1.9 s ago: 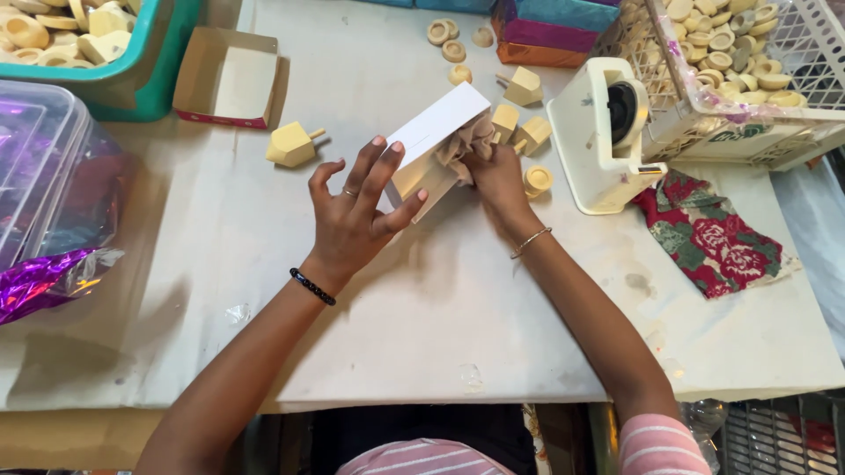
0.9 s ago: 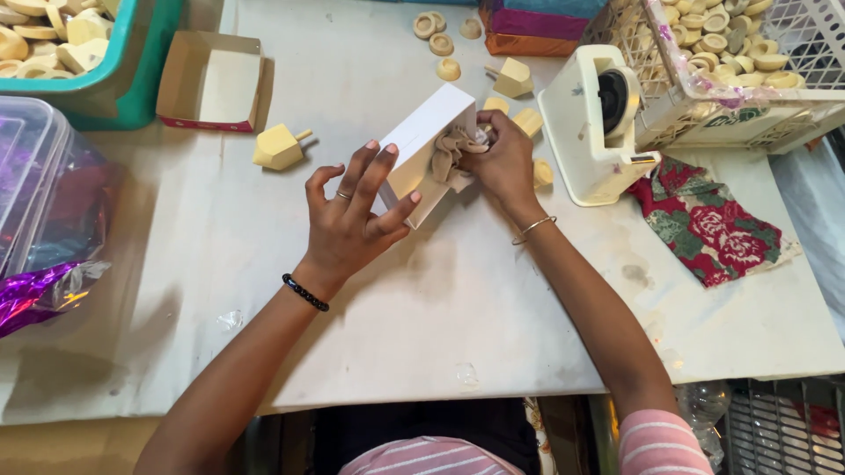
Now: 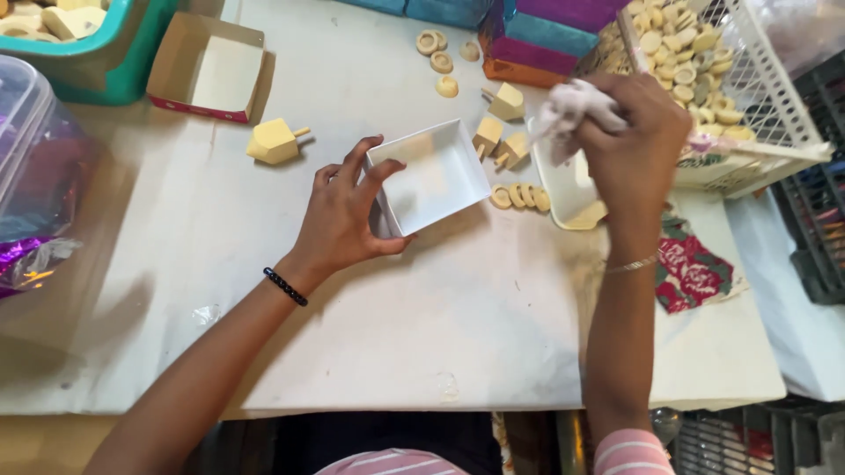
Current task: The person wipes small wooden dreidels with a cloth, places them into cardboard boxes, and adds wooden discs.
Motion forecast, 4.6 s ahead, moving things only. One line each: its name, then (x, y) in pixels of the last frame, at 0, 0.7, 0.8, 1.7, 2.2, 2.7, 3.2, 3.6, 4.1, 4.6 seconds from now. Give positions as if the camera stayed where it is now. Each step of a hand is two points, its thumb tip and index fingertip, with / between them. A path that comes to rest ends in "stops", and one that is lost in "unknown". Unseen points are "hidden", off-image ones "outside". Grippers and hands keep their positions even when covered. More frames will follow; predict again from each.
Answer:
white cardboard box: (428, 178) (423, 185) (425, 185) (413, 139) stops
pale pink cloth: (576, 113) (690, 155) (695, 156) (704, 182) (512, 190) (458, 213) (455, 222) (448, 221) (513, 194) (500, 210)
wooden disc: (500, 197) (500, 197) (500, 197) (484, 208) (472, 215) (419, 197) (441, 205) (440, 206) (391, 201) (370, 196)
wooden disc: (516, 197) (516, 197) (516, 197) (516, 197) (516, 197) (516, 197) (516, 197) (516, 197) (505, 188) (492, 178)
left hand: (408, 242)/(399, 165) (412, 227)/(417, 175) (418, 229)/(430, 191) (549, 201)/(546, 170) (474, 234)/(476, 201) (414, 209)/(412, 187) (432, 222)/(435, 200) (425, 221)/(434, 197) (391, 199)/(394, 184) (420, 211)/(423, 198)
right hand: (584, 115)/(582, 88) (698, 153)/(708, 112) (700, 159)/(708, 114) (714, 202)/(697, 115) (529, 196)/(508, 165) (453, 217)/(447, 172) (453, 218)/(447, 194) (456, 220)/(448, 198) (516, 200)/(514, 184) (515, 212)/(516, 193)

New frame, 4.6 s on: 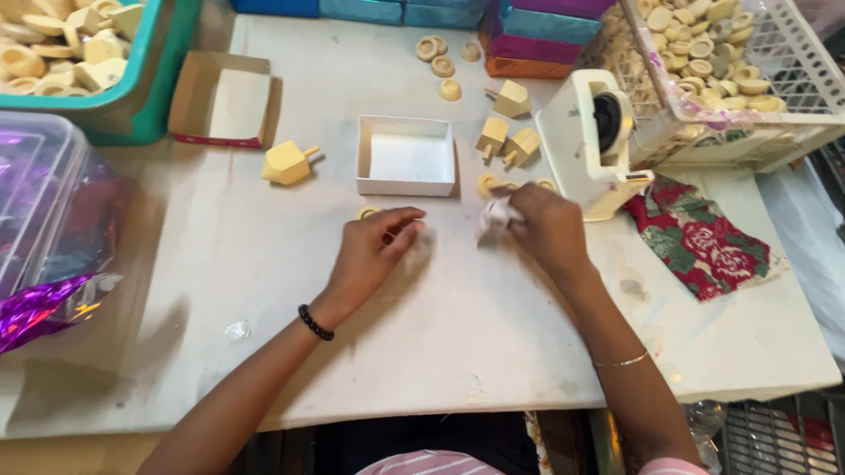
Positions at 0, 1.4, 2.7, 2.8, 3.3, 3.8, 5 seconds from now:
pale pink cloth: (496, 218) (448, 243) (439, 244) (437, 238) (470, 241) (478, 252) (468, 249)
wooden dreidel: (492, 135) (492, 135) (492, 135) (492, 135) (492, 135) (492, 135) (446, 150)
wooden disc: (488, 186) (437, 235) (429, 226) (426, 231) (418, 231) (441, 238) (441, 238)
left hand: (414, 226)/(417, 213) (427, 244)/(430, 225) (423, 239)/(404, 224) (422, 238)/(405, 221) (414, 227)/(414, 207) (488, 178)/(506, 153) (447, 149)/(440, 97)
right hand: (512, 219)/(511, 200) (452, 240)/(448, 215) (446, 238)/(444, 210) (446, 238)/(445, 210) (470, 219)/(467, 207) (469, 224)/(475, 220) (461, 229)/(468, 218)

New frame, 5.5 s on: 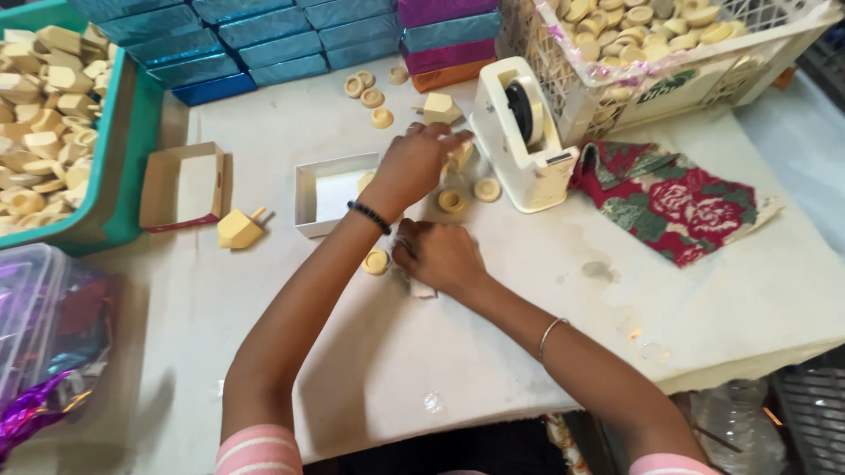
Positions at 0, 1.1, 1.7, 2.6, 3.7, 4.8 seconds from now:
wooden dreidel: (459, 154) (385, 129) (328, 205) (334, 212) (334, 212) hidden
wooden disc: (376, 261) (376, 261) (376, 261) (376, 261) (348, 187) (356, 194)
left hand: (440, 156)/(459, 132) (399, 145)/(378, 125) (336, 186)/(312, 175) (355, 201)/(349, 170) (335, 177)/(347, 163) (346, 203)/(341, 206)

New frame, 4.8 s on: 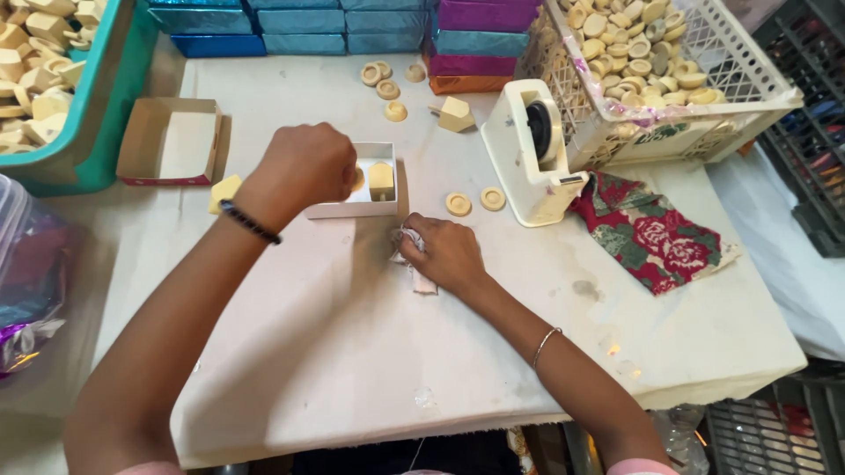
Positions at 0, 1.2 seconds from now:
left hand: (345, 186)/(339, 188) (350, 187)/(348, 163)

